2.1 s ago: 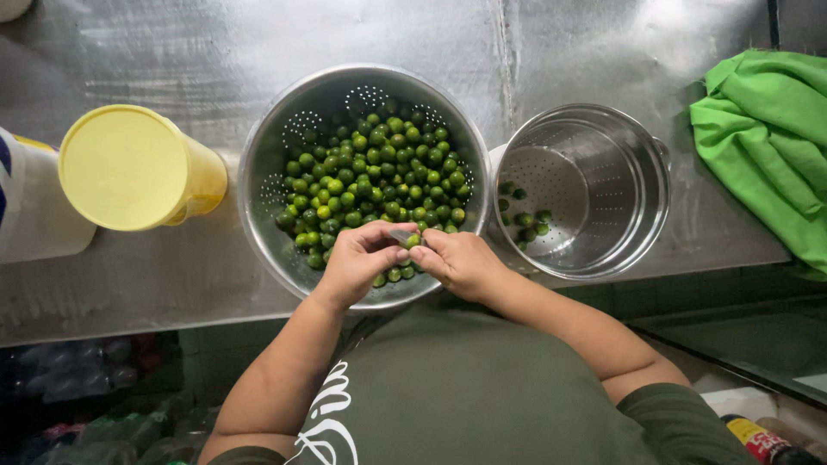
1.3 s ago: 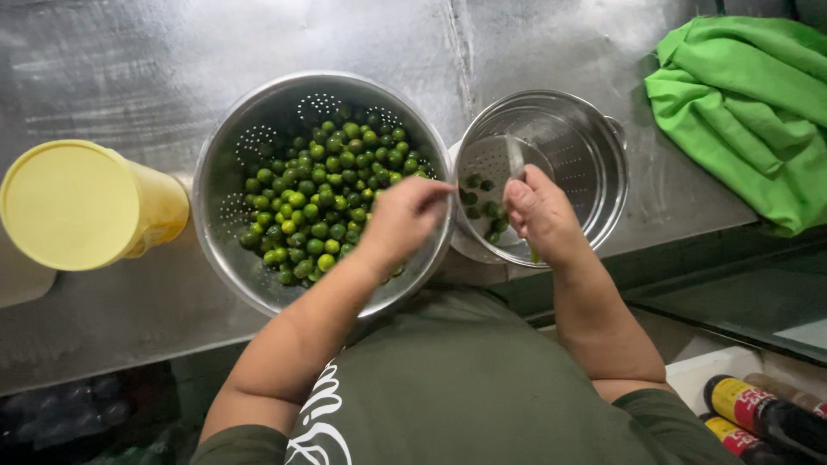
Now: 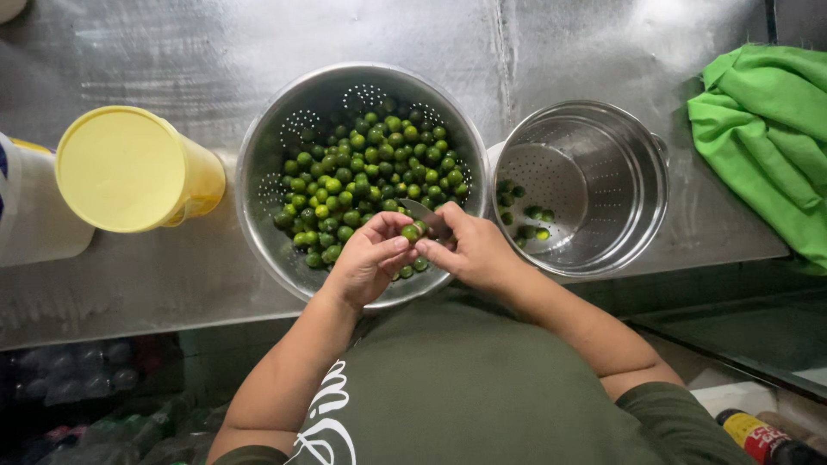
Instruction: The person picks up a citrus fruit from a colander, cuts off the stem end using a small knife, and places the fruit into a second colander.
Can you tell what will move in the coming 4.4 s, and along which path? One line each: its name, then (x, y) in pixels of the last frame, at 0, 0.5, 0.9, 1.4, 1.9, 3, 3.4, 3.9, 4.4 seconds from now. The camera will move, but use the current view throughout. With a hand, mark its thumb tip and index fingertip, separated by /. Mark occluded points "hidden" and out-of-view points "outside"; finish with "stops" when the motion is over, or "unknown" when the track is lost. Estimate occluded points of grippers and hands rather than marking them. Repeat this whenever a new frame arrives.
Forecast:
small paring knife: (432, 221) (421, 230) (419, 232) (418, 231) (414, 233) (520, 202) (435, 215) (424, 212) (417, 225)
left hand: (402, 240)/(407, 221) (402, 246)/(402, 231) (399, 247)/(398, 233) (399, 247)/(397, 231) (405, 245)/(401, 234) (430, 243)/(429, 226) (422, 241)/(419, 222) (398, 235)/(398, 220) (394, 242)/(397, 224)
right hand: (422, 246)/(437, 228) (413, 252)/(436, 241) (412, 253)/(433, 246) (412, 248)/(422, 246) (415, 247)/(429, 248) (504, 228)/(512, 226) (431, 243)/(437, 226) (414, 246)/(425, 227) (410, 246)/(427, 234)

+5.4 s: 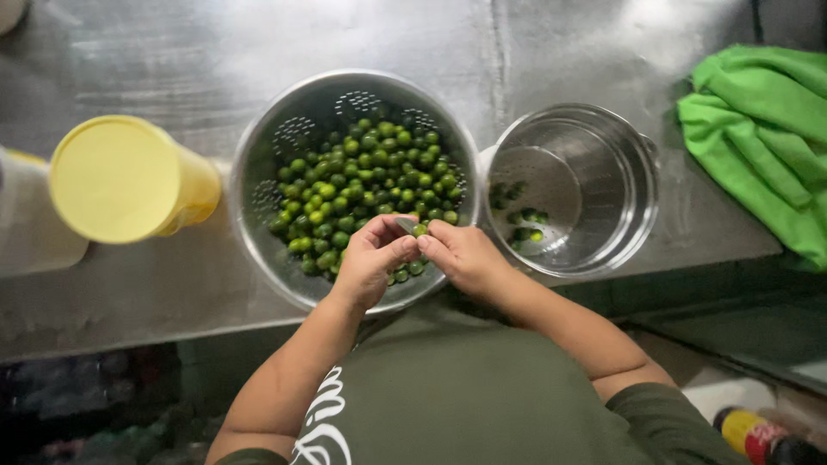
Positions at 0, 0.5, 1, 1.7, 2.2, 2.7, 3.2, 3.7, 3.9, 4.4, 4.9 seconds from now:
small paring knife: (416, 229) (546, 191) (465, 208) (414, 233) (413, 235) (409, 233) (543, 177) (522, 200) (465, 209) (421, 224) (412, 233)
small green citrus fruit: (420, 230) (507, 213) hidden hidden hidden hidden hidden hidden hidden hidden hidden
small green citrus fruit: hidden hidden hidden (406, 245) (403, 244) (405, 237) (483, 226) hidden hidden hidden hidden
left hand: (409, 241)/(410, 223) (509, 222)/(514, 200) (409, 253)/(405, 234) (398, 253)/(402, 234) (394, 251)/(395, 235) (397, 245)/(397, 231) (476, 235)/(477, 217) (410, 206)/(410, 193) (408, 212)/(412, 198) (402, 249)/(404, 225) (401, 258)/(402, 240)
right hand: (422, 242)/(437, 250) (526, 205)/(545, 208) (466, 231)/(472, 217) (416, 252)/(427, 243) (408, 251)/(424, 247) (407, 247)/(429, 252) (522, 199)/(527, 206) (534, 206)/(525, 207) (475, 222)/(470, 218) (416, 246)/(425, 231) (410, 256)/(423, 247)

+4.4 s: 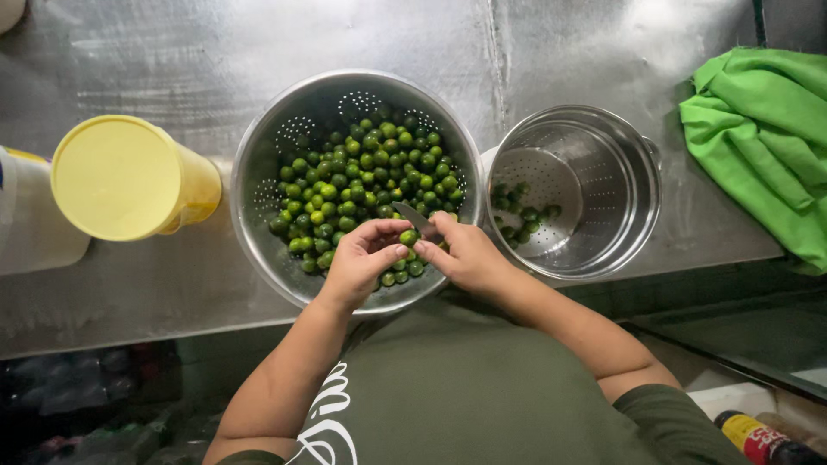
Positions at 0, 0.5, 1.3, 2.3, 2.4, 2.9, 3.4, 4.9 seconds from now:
small paring knife: (423, 225) (413, 234) (442, 216) (449, 218) (433, 222) (419, 231) (417, 237) (524, 199)
small yellow-green citrus fruit: hidden hidden hidden (416, 223) (413, 230) (412, 247) (408, 249) hidden
left hand: (403, 249)/(405, 226) (402, 259)/(403, 241) (416, 243)/(418, 225) (416, 233)/(414, 212) (415, 242)/(411, 220) (404, 259)/(407, 235) (401, 260)/(401, 243) (444, 251)/(445, 233)
right hand: (417, 247)/(426, 232) (411, 257)/(424, 248) (436, 235)/(449, 234) (446, 240)/(453, 233) (433, 248)/(439, 239) (420, 256)/(430, 245) (414, 262)/(429, 257) (510, 216)/(522, 216)

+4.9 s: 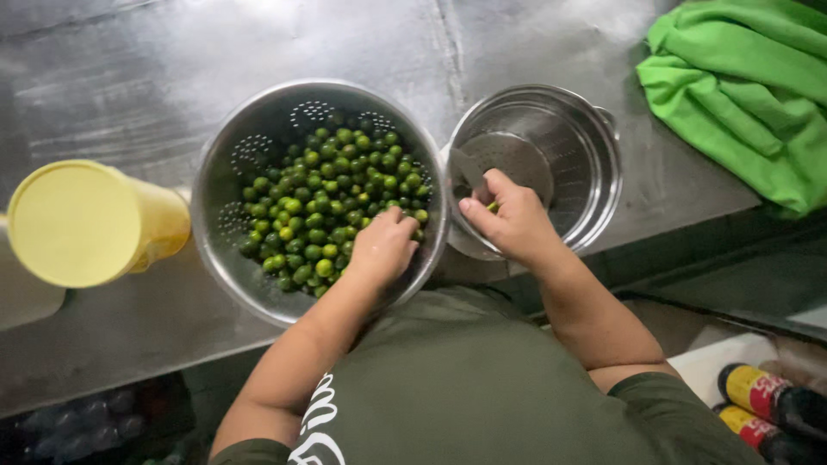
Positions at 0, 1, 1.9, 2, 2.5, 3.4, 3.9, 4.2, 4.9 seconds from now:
small paring knife: (478, 183) (376, 235) (467, 165) (487, 161) (469, 177) (385, 223) (381, 232) (377, 232) (485, 160)
small green citrus fruit: hidden (371, 250) (424, 218) (457, 211) hidden hidden hidden hidden hidden
left hand: (414, 245)/(412, 227) (362, 258)/(365, 241) (427, 230)/(423, 209) (453, 226)/(452, 200) (385, 209)/(381, 195) (373, 249)/(375, 227) (368, 254)/(368, 236) (369, 252)/(373, 239) (468, 215)/(467, 188)
right hand: (465, 202)/(479, 200) (374, 260)/(395, 250) (459, 188)/(465, 189) (479, 177)/(483, 187) (469, 190)/(473, 200) (384, 250)/(394, 234) (378, 258)/(398, 249) (379, 255)/(396, 249) (478, 174)/(485, 184)

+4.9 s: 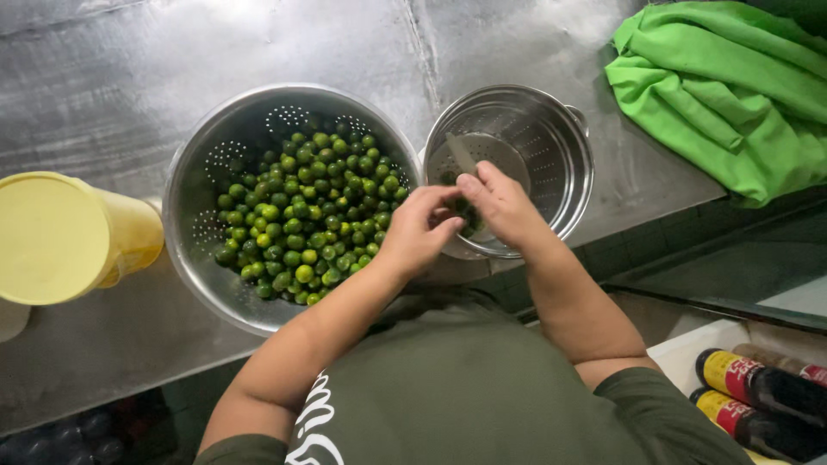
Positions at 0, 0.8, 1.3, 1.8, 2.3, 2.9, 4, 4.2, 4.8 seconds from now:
small paring knife: (469, 167) (389, 210) (373, 223) (370, 225) (371, 232) (506, 164) (337, 229) (338, 238) (338, 240)
small green citrus fruit: hidden hidden (369, 238) (367, 243) (375, 243) (476, 199) hidden hidden hidden
left hand: (454, 220)/(453, 194) (372, 239)/(364, 219) (362, 250)/(365, 230) (358, 252)/(362, 234) (364, 250)/(367, 236) (454, 214)/(467, 180) (333, 253)/(331, 237) (330, 260)/(329, 245) (330, 253)/(328, 244)
right hand: (464, 180)/(470, 190) (390, 234)/(396, 224) (372, 251)/(385, 236) (366, 257)/(381, 239) (370, 254)/(389, 249) (493, 184)/(495, 187) (338, 257)/(350, 237) (336, 264)/(355, 247) (337, 258)/(359, 254)

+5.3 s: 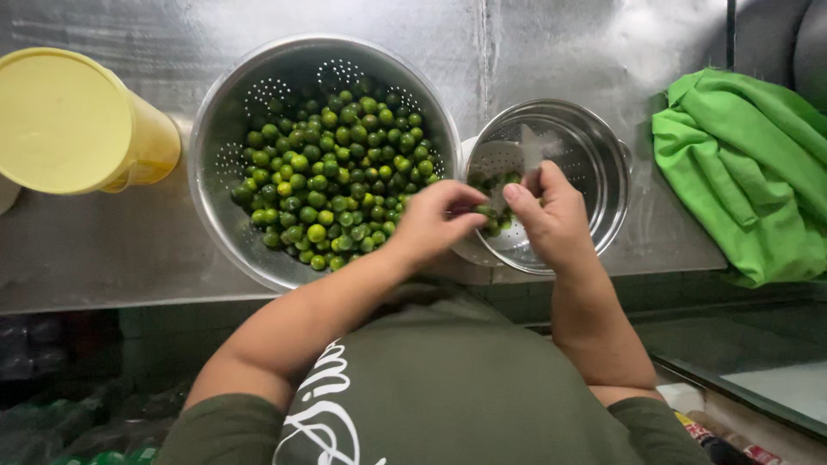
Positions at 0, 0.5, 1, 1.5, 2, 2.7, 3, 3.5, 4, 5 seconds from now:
small paring knife: (532, 161) (486, 194) (409, 209) (414, 216) (409, 218) (536, 169) (526, 182) (458, 187) (427, 208) (424, 218)
small green citrus fruit: hidden hidden hidden hidden hidden hidden hidden (421, 192) (415, 222) (426, 221)
left hand: (480, 220)/(478, 199) (363, 194)/(370, 186) (389, 227)/(387, 215) (394, 237)/(394, 220) (396, 237)/(394, 225) (495, 218)/(500, 193) (432, 180)/(435, 166) (413, 196)/(415, 179) (407, 227)/(407, 212) (417, 231)/(415, 214)
right hand: (505, 193)/(516, 197) (470, 217)/(484, 216) (406, 238)/(413, 222) (409, 239)/(429, 227) (409, 240)/(427, 237) (527, 179)/(530, 199) (522, 188)/(523, 207) (449, 212)/(458, 200) (422, 235)/(438, 220) (428, 233)/(444, 237)

